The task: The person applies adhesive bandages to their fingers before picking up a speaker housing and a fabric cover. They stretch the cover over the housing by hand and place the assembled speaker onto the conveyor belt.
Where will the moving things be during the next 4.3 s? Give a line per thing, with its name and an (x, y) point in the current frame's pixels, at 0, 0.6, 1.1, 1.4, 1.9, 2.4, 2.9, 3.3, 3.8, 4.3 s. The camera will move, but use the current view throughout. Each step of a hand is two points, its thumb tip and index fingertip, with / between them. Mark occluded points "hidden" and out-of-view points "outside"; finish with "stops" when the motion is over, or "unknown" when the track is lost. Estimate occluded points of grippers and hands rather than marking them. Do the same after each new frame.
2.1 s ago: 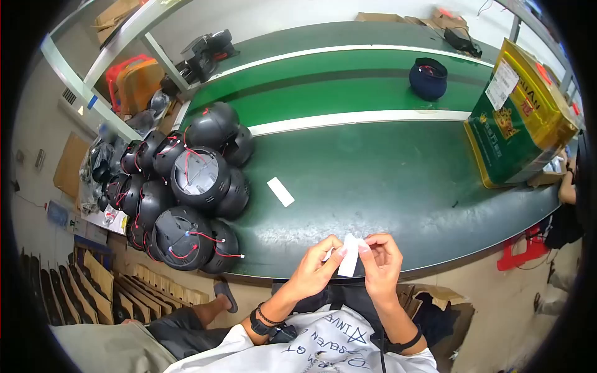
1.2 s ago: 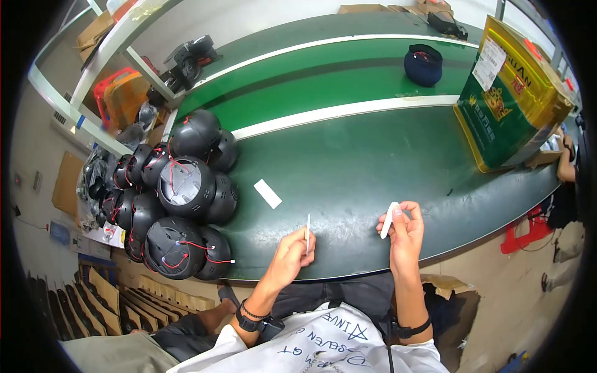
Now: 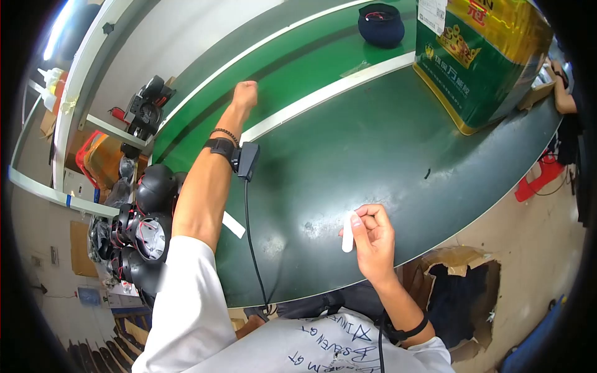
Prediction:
tan adhesive bandage: (348, 232) (336, 237) (306, 275) (318, 258) (317, 254) (353, 230) (374, 225) (394, 224) (323, 272) (322, 262)
white bandage backing strips: hidden hidden (253, 258) (268, 278) (279, 276) (279, 269) (287, 82) (292, 74) stops
left hand: (255, 80)/(257, 85) (327, 256)/(327, 239) (263, 248)/(271, 247) (283, 270)/(283, 262) (315, 274)/(306, 261) (292, 266)/(286, 261) (286, 84)/(281, 80) (284, 125)/(304, 126) (292, 284)/(326, 320) (282, 291)/(310, 292)
right hand: (355, 217)/(356, 214) (339, 237)/(345, 211) (312, 280)/(315, 255) (319, 261)/(318, 250) (322, 258)/(320, 250) (362, 228)/(357, 227) (377, 224)/(377, 219) (400, 221)/(400, 213) (332, 280)/(334, 273) (323, 268)/(322, 259)

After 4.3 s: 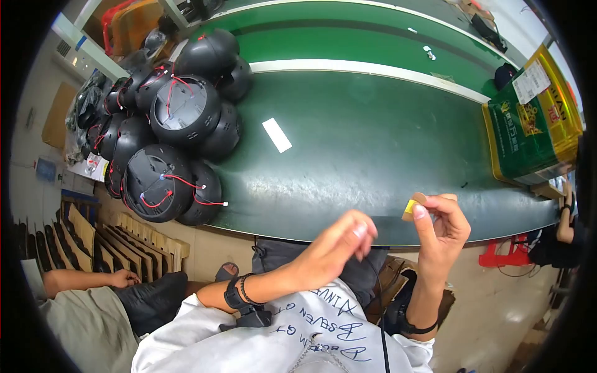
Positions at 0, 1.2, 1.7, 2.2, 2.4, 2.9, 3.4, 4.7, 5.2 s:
tan adhesive bandage: (412, 206) (385, 215) (379, 219) (388, 211) (392, 212) (369, 233) (360, 272) (335, 326) (329, 333)
left hand: (361, 223)/(374, 235) (375, 193)/(385, 185) (376, 197)/(381, 180) (394, 207)/(384, 181) (402, 215)/(381, 185) (385, 234)/(377, 191) (352, 284)/(392, 193) (304, 353)/(410, 244) (321, 349)/(410, 249)
right hand: (407, 213)/(416, 203) (380, 226)/(405, 218) (376, 240)/(383, 221) (378, 249)/(376, 232) (379, 250)/(368, 234) (372, 252)/(341, 240) (354, 279)/(376, 242) (363, 328)/(371, 329) (350, 327)/(358, 323)

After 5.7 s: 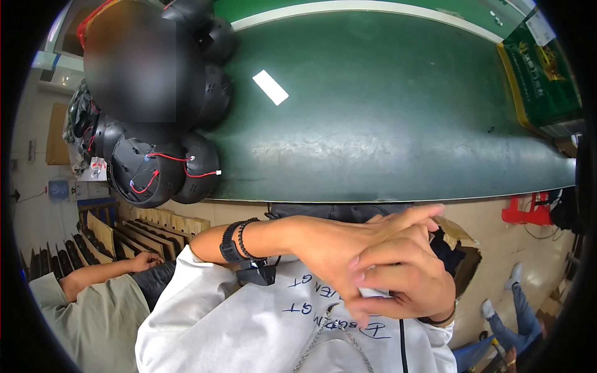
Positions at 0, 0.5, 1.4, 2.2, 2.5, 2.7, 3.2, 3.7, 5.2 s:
tan adhesive bandage: (368, 285) (385, 250) (384, 255) (379, 239) (378, 250) (378, 252) (384, 258) (381, 254) (381, 269)
left hand: (359, 315)/(438, 267) (397, 256)/(406, 154) (394, 255)/(416, 154) (382, 230)/(412, 150) (389, 256)/(406, 149) (389, 259)/(407, 154) (393, 254)/(416, 184) (394, 237)/(410, 181) (390, 265)/(414, 183)
right hand: (350, 299)/(356, 282) (380, 261)/(406, 224) (384, 241)/(379, 239) (386, 248)/(398, 237) (381, 261)/(394, 249) (381, 264)/(394, 253) (373, 264)/(391, 255) (380, 269)/(400, 274) (387, 280)/(399, 291)

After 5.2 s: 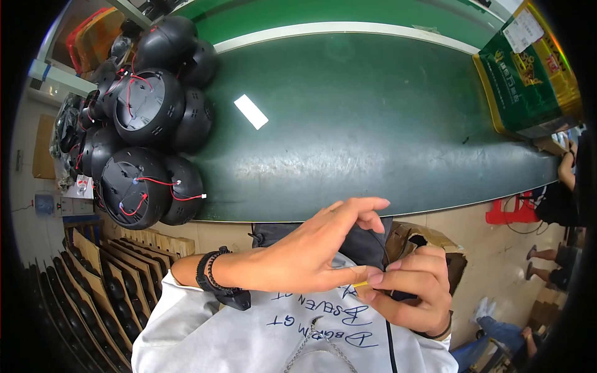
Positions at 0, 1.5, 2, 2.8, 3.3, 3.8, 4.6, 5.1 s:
tan adhesive bandage: (360, 281) hidden (270, 138) (328, 188) hidden hidden (343, 204) (360, 224)
tan adhesive bandage: (251, 112) (251, 112) (245, 109) (359, 180) (368, 210) (365, 211) (364, 218) (387, 204)
left hand: (369, 276)/(387, 201) (363, 263)/(393, 237) (277, 130)/(255, 96) (340, 177)/(345, 164) (357, 211)/(358, 201) (350, 216)/(351, 215) (357, 193)/(356, 184) (372, 219)/(377, 199)
right hand: (367, 290)/(379, 299) (345, 278)/(352, 265) (395, 218)/(399, 191) (365, 184)/(367, 179) (371, 210)/(372, 201) (377, 208)/(369, 211) (368, 213)/(379, 188) (398, 196)/(402, 192)

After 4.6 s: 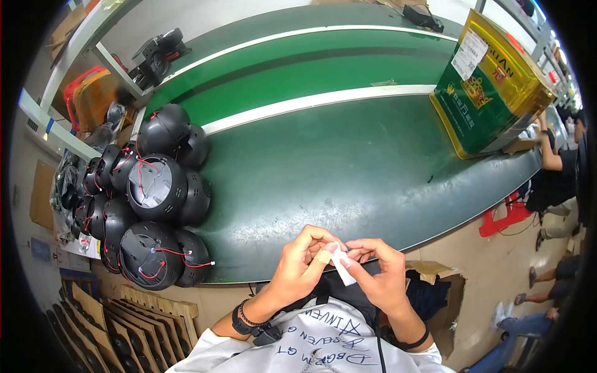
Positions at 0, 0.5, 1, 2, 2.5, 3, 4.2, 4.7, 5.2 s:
tan adhesive bandage: (323, 257) (340, 270) (335, 273) (372, 216) (341, 263) hidden hidden hidden hidden
tan adhesive bandage: (343, 266) (361, 251) (407, 221) (410, 217) (357, 250) (361, 240) (366, 225) (373, 218) (415, 190)
white bandage wrapper: hidden (356, 231) (371, 250) (368, 23) stops
white bandage backing strips: hidden hidden hidden hidden hidden (325, 257) (359, 236) (366, 232) (345, 76)
left hand: (332, 248)/(331, 242) (349, 265)/(352, 249) (344, 268)/(348, 258) (381, 211)/(386, 192) (351, 258)/(357, 241) (326, 261)/(328, 259) (341, 249)/(353, 243) (342, 251)/(354, 245) (335, 76)/(335, 76)
right hand: (344, 261)/(350, 241) (366, 244)/(370, 240) (414, 214)/(416, 212) (400, 216)/(399, 206) (360, 255)/(373, 238) (365, 240)/(367, 229) (374, 225)/(369, 224) (380, 221)/(376, 216) (417, 196)/(414, 193)

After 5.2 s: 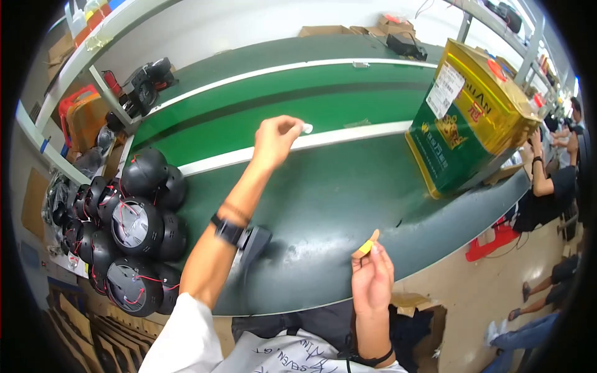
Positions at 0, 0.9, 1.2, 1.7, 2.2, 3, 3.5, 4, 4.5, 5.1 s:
tan adhesive bandage: hidden (324, 272) (290, 291) (303, 320) (299, 322) hidden hidden hidden hidden hidden
tan adhesive bandage: (367, 246) (365, 267) (341, 289) (321, 320) (324, 304) (336, 306) (336, 304) (338, 308) (322, 319) (314, 339)
left hand: (300, 125)/(302, 124) (335, 269)/(339, 253) (301, 284)/(312, 277) (313, 325)/(318, 311) (307, 309)/(308, 306) (317, 319)/(330, 318) (314, 319)/(328, 318) (316, 322)/(326, 320) (303, 335)/(317, 331) (299, 350)/(312, 349)
right hand: (376, 247)/(372, 244) (368, 265)/(370, 258) (343, 290)/(346, 282) (321, 317)/(336, 303) (345, 291)/(344, 285) (329, 294)/(317, 296) (325, 296)/(313, 297) (324, 301)/(314, 302) (309, 317)/(308, 303) (296, 337)/(305, 313)

